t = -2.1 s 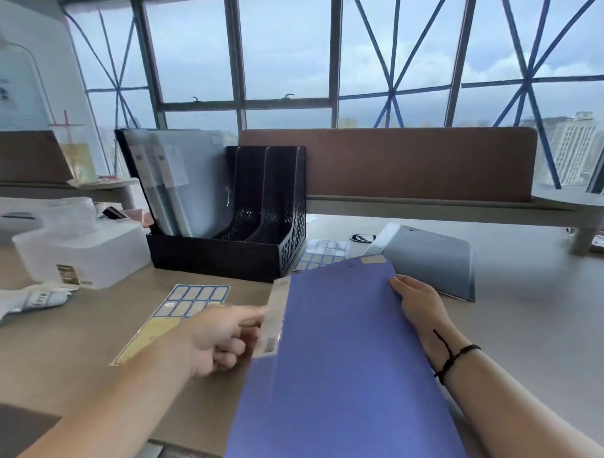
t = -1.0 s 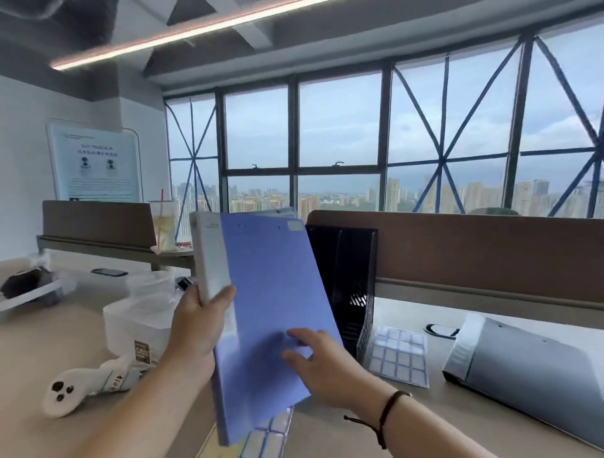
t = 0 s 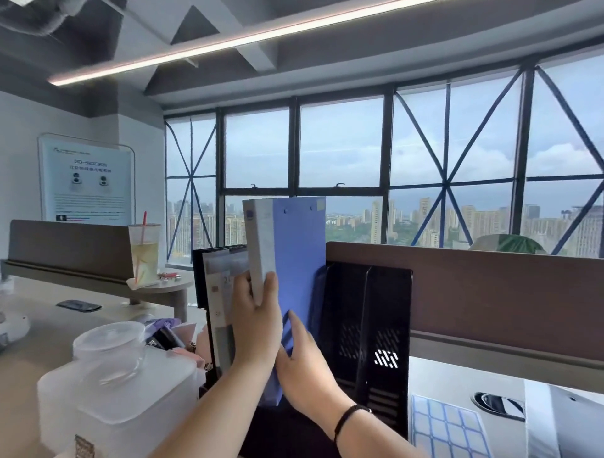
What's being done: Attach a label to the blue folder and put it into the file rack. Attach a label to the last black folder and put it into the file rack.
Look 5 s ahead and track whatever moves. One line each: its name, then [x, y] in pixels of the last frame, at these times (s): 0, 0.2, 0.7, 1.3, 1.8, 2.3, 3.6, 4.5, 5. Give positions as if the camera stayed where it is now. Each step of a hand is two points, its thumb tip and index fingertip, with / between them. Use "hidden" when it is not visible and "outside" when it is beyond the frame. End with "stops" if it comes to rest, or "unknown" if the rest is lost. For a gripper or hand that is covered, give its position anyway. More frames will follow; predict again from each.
blue folder: [286, 283] [286, 292] [285, 312] [279, 314] stops
black folder: [568, 425] [568, 425] [568, 425] [568, 425] [582, 449] outside outside outside outside
left hand: [270, 273]/[269, 278] [272, 281]/[268, 279] [275, 327]/[266, 327] [454, 445]/[438, 413] outside outside outside outside outside
right hand: [269, 338]/[290, 305] [274, 345]/[287, 310] [274, 388]/[282, 355] outside outside outside outside outside outside

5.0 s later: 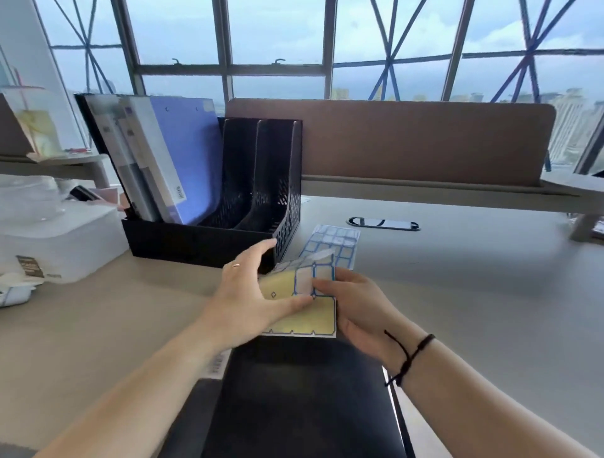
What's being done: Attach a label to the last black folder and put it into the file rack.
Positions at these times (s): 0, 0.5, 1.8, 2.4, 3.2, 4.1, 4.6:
partly used yellow label sheet: [297, 297] [319, 287] [317, 311] [325, 310] [326, 310] [301, 299] [180, 312]
blue-bordered white label: [304, 280] [339, 271] [336, 283] [342, 282] [342, 284] [337, 249] [295, 300]
left hand: [316, 301]/[279, 241] [332, 273]/[332, 259] [329, 275]/[290, 215] [330, 276]/[328, 261] [327, 278]/[322, 258] [304, 277]/[300, 253] [170, 313]/[170, 286]
right hand: [313, 289]/[300, 281] [350, 278]/[343, 264] [341, 277]/[346, 269] [348, 275]/[350, 268] [348, 275]/[347, 273] [332, 284]/[349, 250] [314, 317]/[309, 293]

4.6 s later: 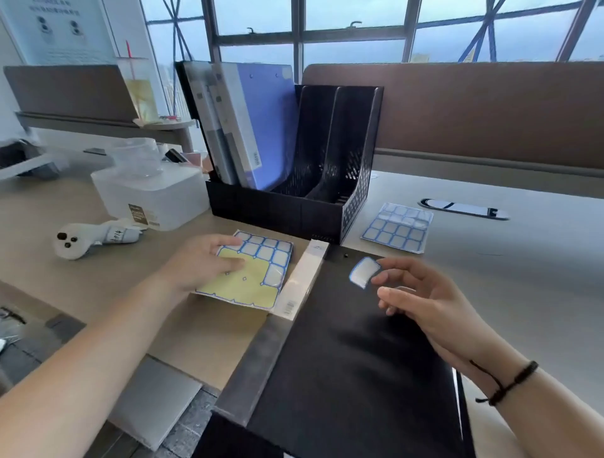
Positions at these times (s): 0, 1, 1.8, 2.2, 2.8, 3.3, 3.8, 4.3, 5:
partly used yellow label sheet: [247, 270] [219, 273] stops
blue-bordered white label: [363, 273] [453, 253] [419, 260] [410, 263] stops
left hand: [244, 269]/[245, 245] [374, 290]/[368, 257] [420, 261]/[397, 266] [401, 259]/[393, 269] [397, 256]/[394, 268] [398, 259]/[390, 265] [400, 253]/[391, 265] [399, 261]/[390, 266] [402, 272]/[394, 264]
right hand: [381, 293]/[378, 268] [465, 251]/[459, 254] [419, 266]/[426, 263] [420, 258]/[423, 271] [415, 265]/[426, 262] [419, 268]/[432, 254] [416, 268]/[430, 257] stops

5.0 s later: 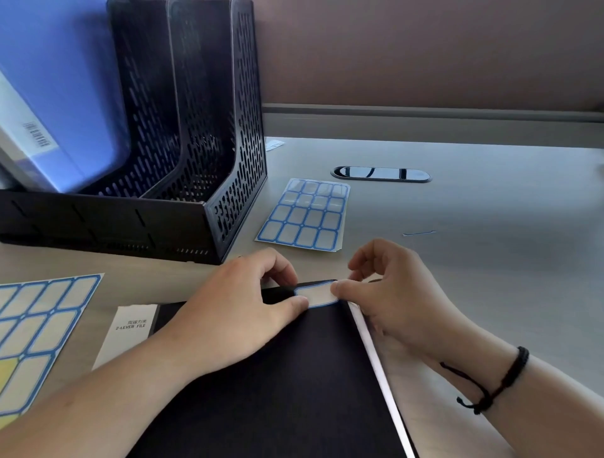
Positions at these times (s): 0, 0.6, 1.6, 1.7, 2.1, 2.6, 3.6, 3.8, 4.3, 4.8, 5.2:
black folder: [270, 392] [270, 392] [270, 392] [270, 392] [270, 392] [270, 392] [270, 392] [263, 404] [304, 393] [114, 203] outside
blue-bordered white label: [318, 295] [317, 296] [320, 296] [320, 296] [318, 297] [317, 306] [313, 342] [308, 371] [298, 400] hidden hidden
left hand: [311, 298]/[296, 287] [305, 294]/[298, 282] [300, 286]/[301, 283] [303, 286]/[301, 283] [293, 285]/[298, 278] [283, 272]/[303, 277] [118, 440]/[117, 354] outside/[86, 367] outside outside unknown
right hand: [332, 284]/[347, 269] [325, 281]/[324, 282] [342, 283]/[327, 278] [333, 285]/[323, 279] [316, 280]/[328, 285] [296, 289]/[337, 290] [321, 420]/[328, 392] outside/[307, 450] outside/[314, 402] outside outside

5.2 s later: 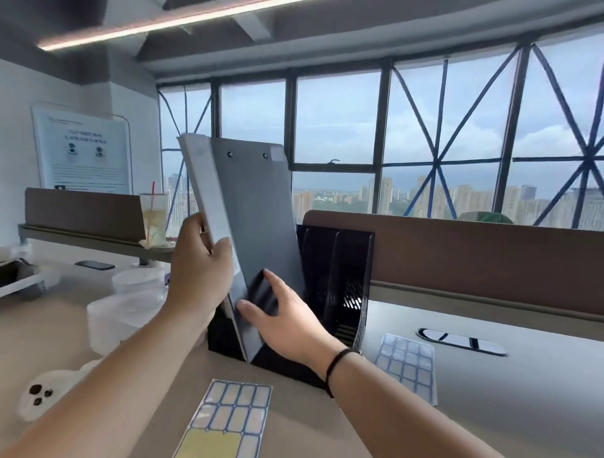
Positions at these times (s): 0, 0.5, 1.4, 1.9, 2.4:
black folder: [250, 241] [265, 239] [275, 269] stops
blue-bordered white label: [277, 153] [286, 164] [292, 211] [292, 217] [297, 217]
left hand: [224, 238]/[221, 224] [252, 229]/[249, 219] [263, 267]/[255, 254] [267, 275]/[259, 265] [280, 276]/[257, 245]
right hand: [239, 300]/[267, 264] [255, 284]/[272, 253] [259, 321]/[275, 299] [262, 335]/[271, 322] [299, 344]/[304, 314]

